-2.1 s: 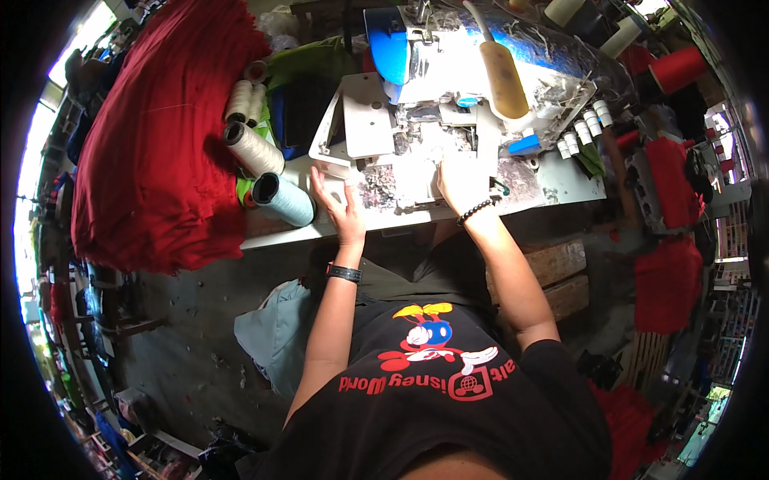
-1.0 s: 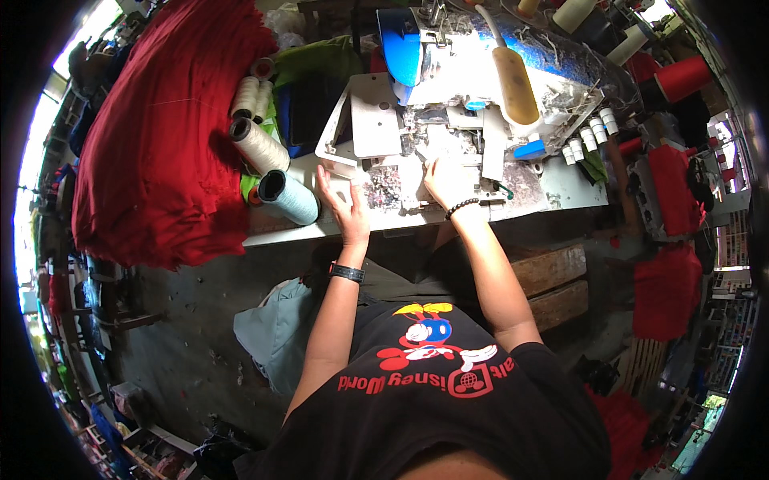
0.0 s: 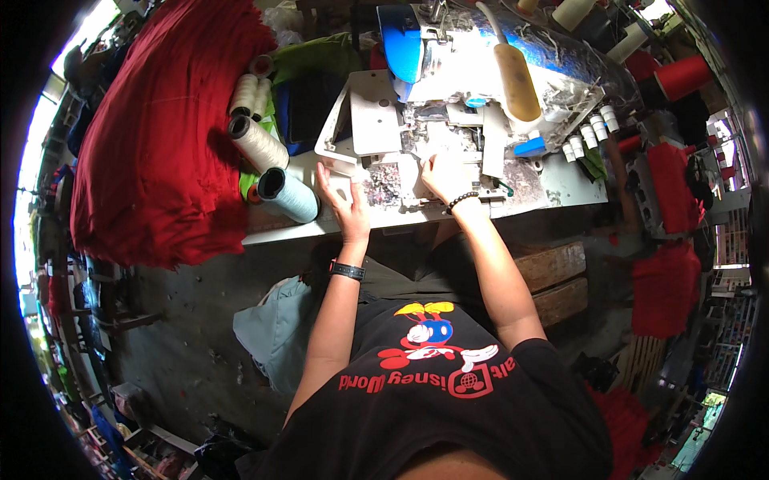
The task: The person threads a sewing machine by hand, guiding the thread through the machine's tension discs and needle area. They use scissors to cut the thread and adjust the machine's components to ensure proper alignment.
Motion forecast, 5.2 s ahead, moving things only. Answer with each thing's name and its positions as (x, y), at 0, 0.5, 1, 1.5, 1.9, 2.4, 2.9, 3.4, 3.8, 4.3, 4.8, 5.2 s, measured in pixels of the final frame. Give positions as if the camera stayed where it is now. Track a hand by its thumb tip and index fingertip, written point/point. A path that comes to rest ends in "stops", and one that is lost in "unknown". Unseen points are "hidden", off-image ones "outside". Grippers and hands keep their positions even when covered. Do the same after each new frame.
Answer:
metal tweezers: (419, 161) (416, 167) (414, 161) (409, 182) (406, 180) (403, 176) (415, 170) (410, 189) (424, 206) (459, 193) (476, 177) (484, 173)
right hand: (425, 160)/(433, 160) (427, 166)/(433, 169) (423, 159)/(429, 158) (419, 178)/(427, 184) (451, 177)/(455, 167) (408, 183)/(418, 181) (425, 176)/(436, 181) (419, 193)/(426, 190) (435, 216)/(434, 202) (470, 206)/(472, 198) (488, 189)/(484, 177) (490, 183)/(494, 168)

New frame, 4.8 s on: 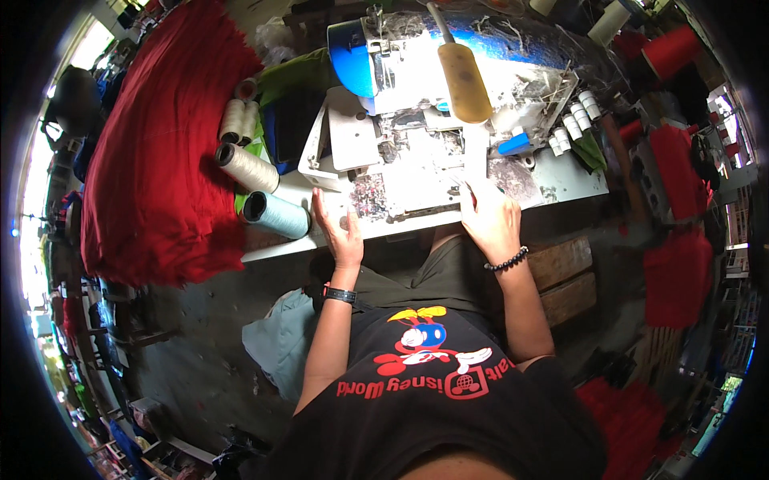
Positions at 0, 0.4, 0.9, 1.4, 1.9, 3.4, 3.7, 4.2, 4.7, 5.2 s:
metal tweezers: (458, 181) (466, 177) (414, 163) (391, 159) (385, 158) stops
right hand: (471, 193)/(466, 180) (473, 186)/(476, 170) (430, 179)/(432, 166) (400, 187)/(403, 180) (388, 185)/(394, 177) (390, 178)/(392, 179) (387, 174)/(388, 166) (388, 175)/(395, 175) stops

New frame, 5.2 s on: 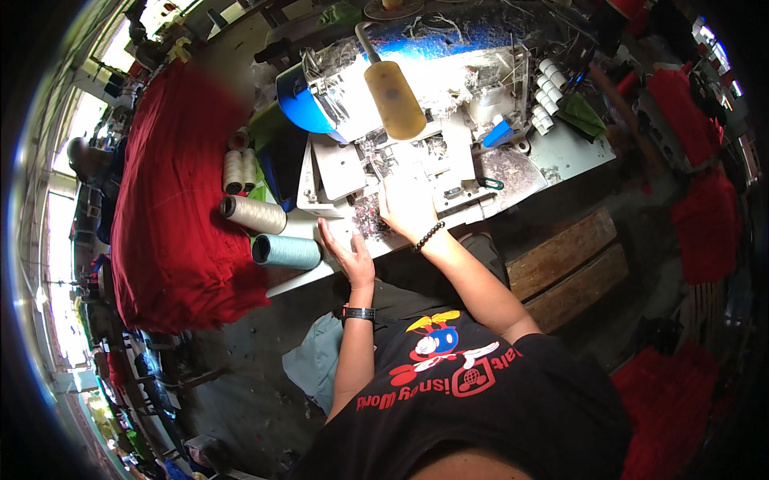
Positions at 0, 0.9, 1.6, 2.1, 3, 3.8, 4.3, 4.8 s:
metal tweezers: (377, 173) (381, 182) (392, 182) (418, 223) hidden hidden hidden hidden
left hand: (355, 232)/(323, 220) (354, 232)/(323, 219) (354, 232)/(322, 220) (355, 230)/(322, 219) (308, 151)/(276, 145) (320, 148)/(286, 145) (321, 150)/(286, 146) (329, 150)/(291, 144)
right hand: (384, 196)/(389, 189) (387, 201)/(388, 198) (397, 189)/(401, 178) (432, 237)/(434, 223) (394, 142)/(394, 141) (381, 141)/(382, 143) (381, 141)/(377, 134) (394, 137)/(398, 139)

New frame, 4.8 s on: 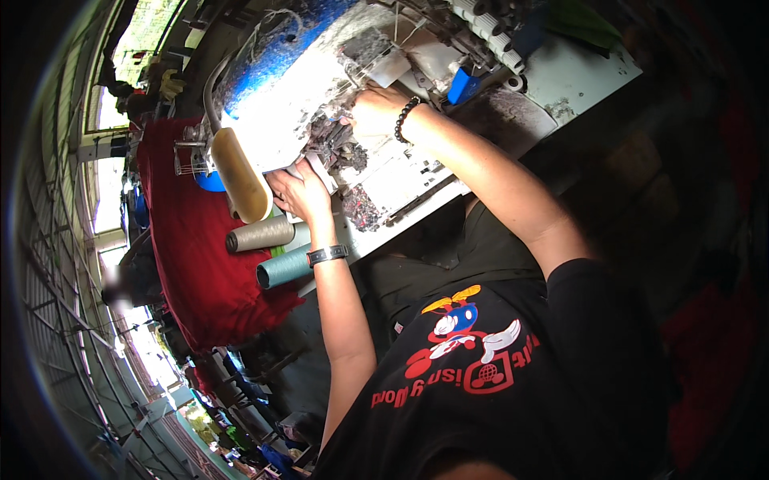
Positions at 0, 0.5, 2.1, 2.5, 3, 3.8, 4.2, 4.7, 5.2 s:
metal tweezers: hidden hidden hidden hidden hidden hidden (385, 150) (387, 259) (370, 311)
right hand: (351, 125)/(361, 122) (360, 123)/(362, 116) (341, 122)/(366, 113) (349, 121)/(368, 115) (338, 121)/(367, 113) (352, 118)/(371, 112) (412, 153)/(399, 140) (485, 210)/(482, 207) outside

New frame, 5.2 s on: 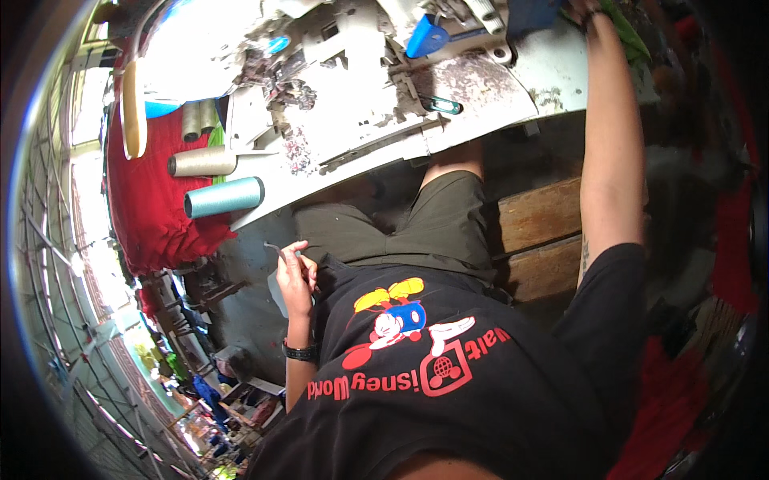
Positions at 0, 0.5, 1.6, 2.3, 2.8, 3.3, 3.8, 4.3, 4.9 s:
metal tweezers: (286, 260) (296, 257) (288, 218) (323, 217) hidden hidden hidden hidden hidden
left hand: (286, 250)/(304, 244) (303, 247)/(316, 240) (287, 222)/(295, 210) (291, 195)/(308, 182) (289, 130)/(298, 126) (304, 165)/(300, 152) (292, 172)/(286, 161) (283, 177)/(276, 167) (285, 179)/(275, 169)
right hand: outside outside outside (429, 150)/(421, 136) (308, 145)/(310, 131) (301, 116)/(306, 105) (297, 123)/(307, 99) (298, 114)/(302, 112) (300, 123)/(305, 123)

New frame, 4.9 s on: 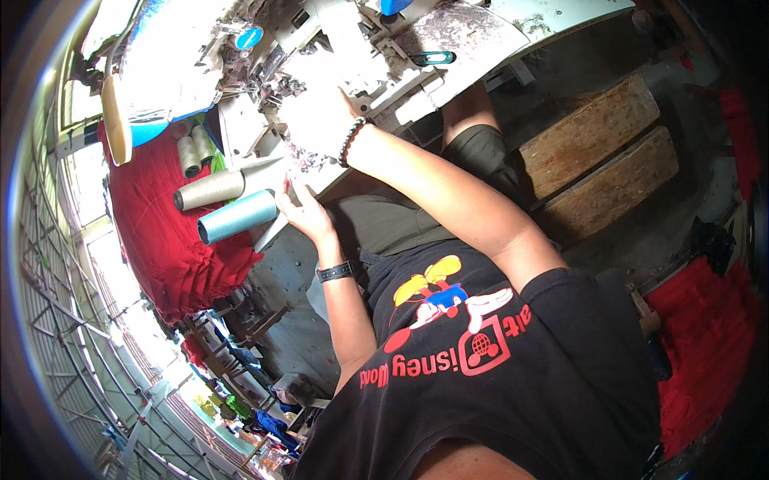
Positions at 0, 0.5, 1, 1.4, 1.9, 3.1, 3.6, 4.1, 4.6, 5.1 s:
left hand: (296, 182)/(284, 175) (296, 182)/(283, 177) (295, 181)/(282, 175) (297, 183)/(283, 176) (299, 183)/(285, 176) (314, 173)/(292, 166) stops
right hand: (296, 120)/(301, 119) (298, 113)/(295, 99) (291, 114)/(292, 114) (295, 117)/(302, 118) (300, 109)/(303, 92) (288, 61)/(290, 55) (291, 66)/(294, 58) (302, 80)/(299, 72) (304, 88)/(291, 67) (302, 79)/(306, 70)

